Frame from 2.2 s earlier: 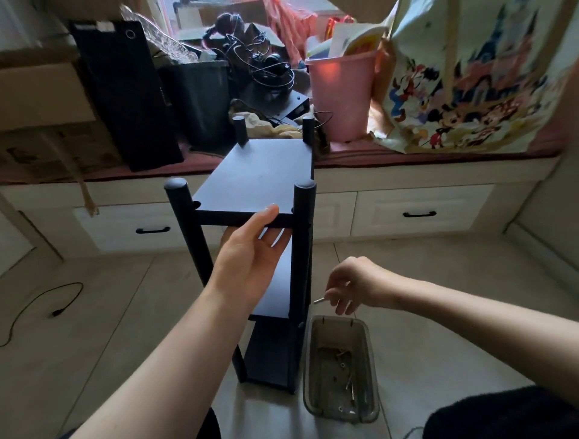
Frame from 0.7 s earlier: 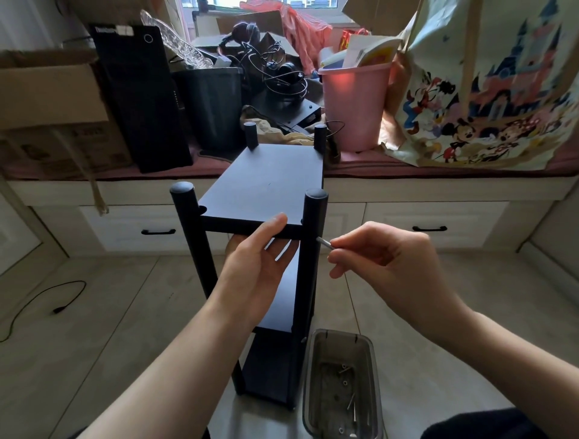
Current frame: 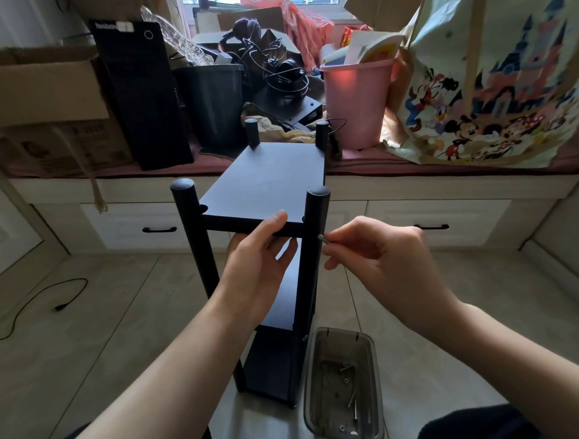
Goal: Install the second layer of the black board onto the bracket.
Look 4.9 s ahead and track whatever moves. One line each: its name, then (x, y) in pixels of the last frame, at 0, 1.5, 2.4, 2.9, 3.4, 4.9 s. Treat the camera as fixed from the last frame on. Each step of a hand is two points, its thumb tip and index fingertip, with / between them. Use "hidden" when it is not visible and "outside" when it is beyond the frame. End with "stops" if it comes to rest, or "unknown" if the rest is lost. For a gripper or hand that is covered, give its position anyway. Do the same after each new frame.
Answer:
left hand: (286, 217)/(286, 223) (286, 216)/(289, 219) (288, 218)/(292, 220) (282, 216)/(290, 208) (282, 217)/(286, 216) (283, 220)/(287, 230)
right hand: (325, 249)/(327, 242) (314, 242)/(331, 241) (311, 234)/(327, 203) (308, 238)/(310, 189) (313, 235)/(308, 194) (337, 373)/(340, 366)

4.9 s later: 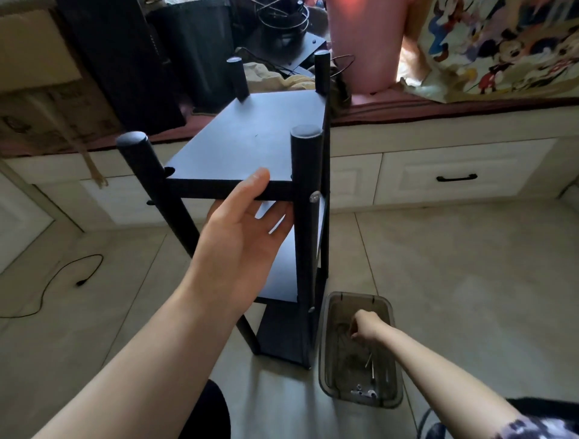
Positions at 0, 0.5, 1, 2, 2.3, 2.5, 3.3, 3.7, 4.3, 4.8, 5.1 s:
black three-tier shelf rack: (271, 235) (294, 217) (293, 218) (267, 246) (271, 243) (271, 240) (269, 243) (277, 246) (279, 245) (256, 248) (200, 254)
left hand: (268, 175)/(273, 188) (268, 179)/(278, 190) (274, 177)/(282, 193) (273, 175)/(284, 179) (273, 175)/(285, 173) (273, 174)/(278, 169) (331, 192)/(291, 143) (333, 185)/(317, 148) (329, 187)/(317, 148) (295, 183)/(290, 149) (204, 171)/(198, 125)
right hand: (352, 336)/(355, 330) (358, 335)/(359, 334) (358, 341)/(352, 339) (329, 171)/(317, 198) (296, 133)/(302, 162) (296, 146)/(313, 159) (293, 140)/(274, 148) (296, 142)/(287, 152) (313, 123)/(281, 167) (274, 151)/(274, 169) (201, 141)/(195, 156)

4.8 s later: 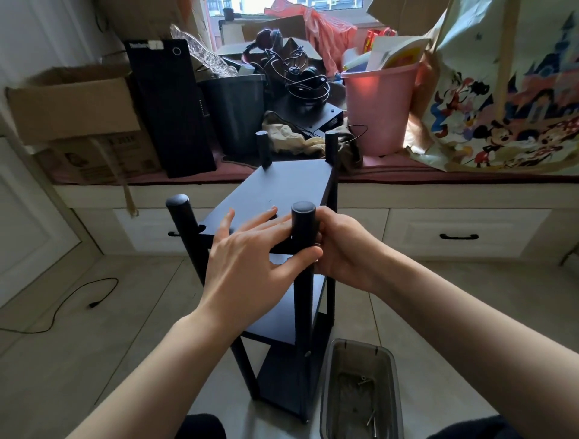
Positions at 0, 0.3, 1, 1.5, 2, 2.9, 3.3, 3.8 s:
black three-tier shelf rack: (282, 291) (237, 293) (88, 331) (140, 353) (175, 353) (180, 347) stops
left hand: (321, 245)/(317, 217) (255, 230)/(253, 197) (14, 271)/(31, 263) (57, 388)/(57, 377) outside/(102, 421) outside/(113, 428) outside/(110, 420) outside/(110, 421)
right hand: (302, 213)/(300, 227) (245, 200)/(237, 210) (25, 249)/(31, 271) (64, 355)/(79, 370) (95, 411)/(108, 422) (103, 412)/(121, 412) (115, 412)/(126, 413) (105, 417)/(122, 413)

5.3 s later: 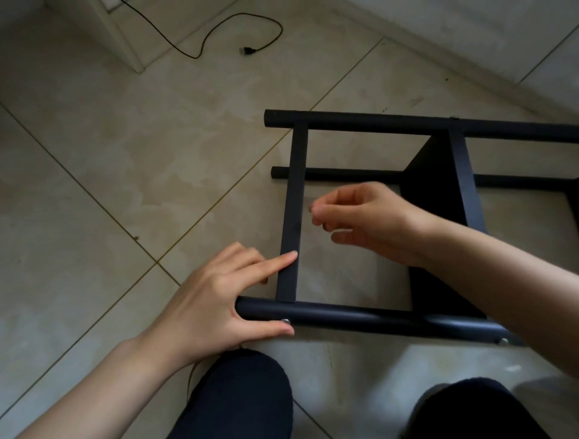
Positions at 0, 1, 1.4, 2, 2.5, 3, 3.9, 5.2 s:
black three-tier shelf rack: (443, 213) (444, 232) (443, 233) (440, 217) stops
small silver nut: (311, 209) hidden hidden (327, 251) (322, 281) (302, 296) hidden hidden
right hand: (311, 212)/(310, 213) (308, 127)/(312, 115) (309, 126)/(306, 117) (331, 249)/(313, 243) (325, 285)/(315, 282) (307, 299)/(303, 298) (285, 302)/(284, 309) (284, 305)/(287, 310)

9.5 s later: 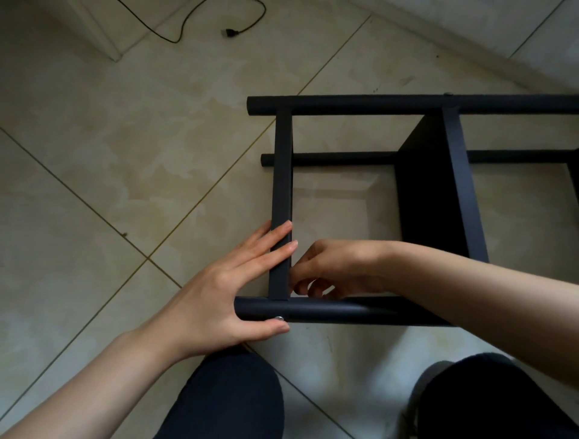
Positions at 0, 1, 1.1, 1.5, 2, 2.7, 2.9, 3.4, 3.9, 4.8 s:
black three-tier shelf rack: (441, 199) (486, 221) (495, 218) outside hidden hidden hidden hidden hidden hidden
silver bolt: (280, 318) (285, 305) (285, 305) (285, 305) (285, 305) (285, 305) (285, 305) (285, 305) (285, 305) hidden
left hand: (290, 324)/(298, 238) (268, 295)/(279, 277) (271, 294)/(281, 274) (286, 224)/(284, 189) unknown
right hand: (280, 283)/(288, 296) (404, 312)/(375, 280) (414, 311)/(381, 281) (482, 283)/(441, 243) unknown

